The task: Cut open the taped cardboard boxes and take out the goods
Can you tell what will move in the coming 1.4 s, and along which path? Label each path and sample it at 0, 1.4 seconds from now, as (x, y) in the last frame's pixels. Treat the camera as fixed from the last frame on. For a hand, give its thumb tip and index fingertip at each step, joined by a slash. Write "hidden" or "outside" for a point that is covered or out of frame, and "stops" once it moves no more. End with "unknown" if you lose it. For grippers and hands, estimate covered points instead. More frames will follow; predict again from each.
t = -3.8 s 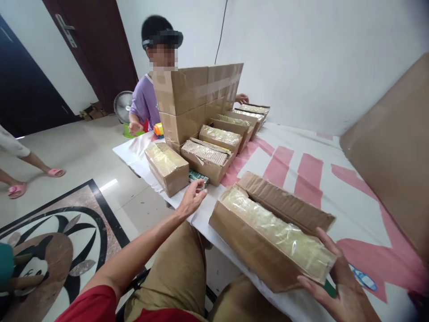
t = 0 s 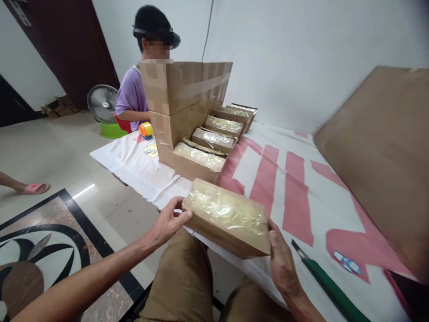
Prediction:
taped cardboard box: (227, 217) (277, 244)
left hand: (193, 209)/(190, 203) (241, 223)/(241, 206)

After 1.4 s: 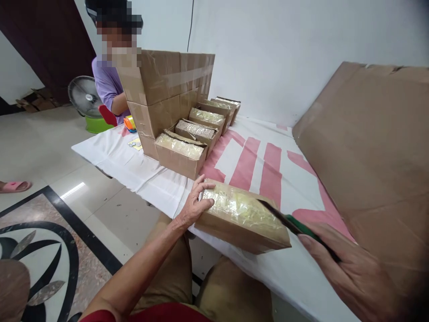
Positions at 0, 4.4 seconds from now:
taped cardboard box: (241, 217) (250, 224)
left hand: (213, 201)/(214, 187) (215, 210)/(220, 194)

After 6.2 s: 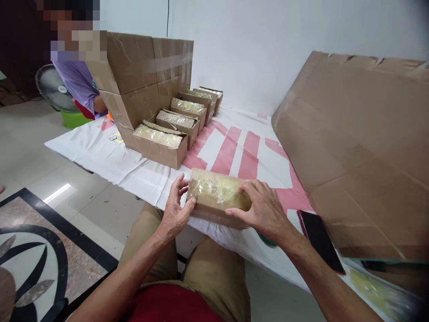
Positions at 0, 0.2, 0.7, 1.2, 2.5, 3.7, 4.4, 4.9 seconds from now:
taped cardboard box: (216, 197) (218, 196) (216, 204) (227, 202) (222, 203) (220, 202) (222, 190) (227, 183)
red and clear rice cracker bag: hidden hidden hidden (226, 197) (226, 197) (218, 192) (281, 124) (236, 225)
left hand: (193, 197)/(184, 176) (192, 200)/(192, 189) (194, 184)/(192, 166) (185, 206)/(199, 208) (179, 207)/(191, 210) (187, 192)/(189, 180) (192, 180)/(195, 168) (177, 202)/(189, 159)
right hand: (228, 206)/(239, 197) (227, 211)/(241, 206) (228, 207)/(240, 202) (245, 238)/(241, 233) (245, 171)/(248, 180) (230, 191)/(233, 202) (308, 145)/(301, 145) unknown

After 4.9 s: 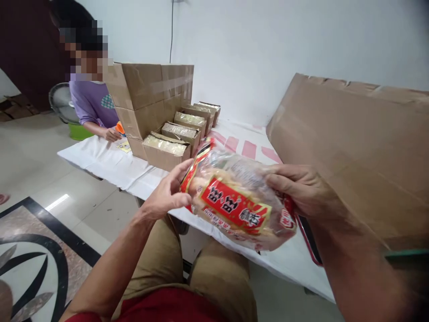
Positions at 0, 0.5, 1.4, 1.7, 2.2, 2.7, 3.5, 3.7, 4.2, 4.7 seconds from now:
taped cardboard box: hidden hidden hidden hidden hidden (100, 147) (100, 147) (121, 151) (114, 151) (114, 151)
red and clear rice cracker bag: (238, 199) (202, 164) (236, 124) (202, 119) (150, 177) (160, 162) (166, 169) (166, 168) (159, 164) (159, 164)
left hand: (191, 194)/(196, 163) (175, 161)/(173, 149) (173, 130)/(166, 100) (145, 136)/(140, 114) (129, 178)/(131, 170) (152, 179)/(146, 164) (150, 177)/(151, 163) (138, 161)/(142, 152) (139, 177)/(144, 163) (201, 186)/(193, 161)

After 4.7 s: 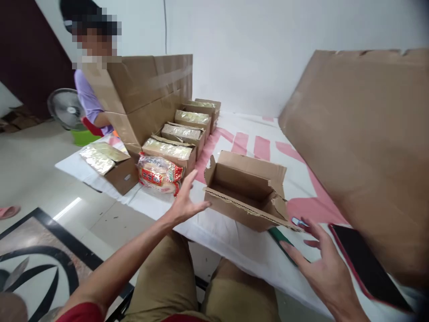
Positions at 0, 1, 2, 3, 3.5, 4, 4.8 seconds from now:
taped cardboard box: (247, 191) (144, 189) (157, 175) (168, 158) stops
taped cardboard box: (109, 166) (109, 166) (109, 166) (109, 166) (116, 166) (131, 191) (237, 219)
green utility knife: (282, 241) (282, 241) (282, 241) (282, 241) (282, 241) (282, 241) (286, 251)
left hand: (209, 202)/(197, 171) (117, 197)/(113, 186) (153, 193)/(143, 192) (151, 189)/(151, 179) (86, 149)/(79, 147) (96, 188)/(99, 185) (191, 214)/(188, 198)
right hand: (282, 235)/(299, 216) (170, 217)/(177, 195) (177, 206)/(186, 183) (192, 193)/(193, 188) (125, 191)/(128, 172) (149, 216)/(155, 191) (287, 252)/(281, 236)

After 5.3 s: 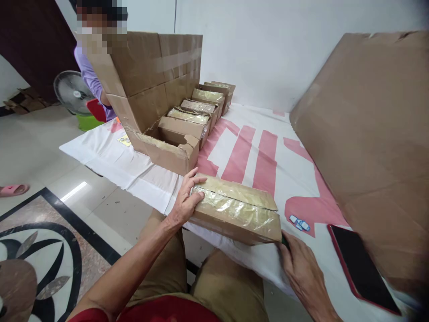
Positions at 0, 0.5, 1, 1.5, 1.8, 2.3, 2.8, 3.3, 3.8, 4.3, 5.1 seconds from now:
taped cardboard box: (236, 211) (228, 210) (220, 209) (229, 211) (233, 212) (236, 215) (235, 218) (234, 222) (235, 218) (234, 217) (227, 219)
green utility knife: (285, 241) (257, 209) (217, 194) (244, 203) (262, 218) (285, 238) (298, 266) (298, 266) (293, 254) (270, 235) (226, 199)
left hand: (201, 193)/(206, 181) (197, 200)/(205, 181) (198, 200)/(202, 177) (196, 200)/(201, 179) (196, 199)/(200, 179) (196, 199)/(192, 183) (199, 209)/(193, 200) (198, 210)/(199, 195) (202, 196)/(199, 193) (201, 191)/(196, 197) (198, 193)/(197, 198)
right hand: (283, 244)/(278, 231) (261, 217)/(252, 205) (229, 198)/(228, 197) (261, 208)/(261, 212) unknown

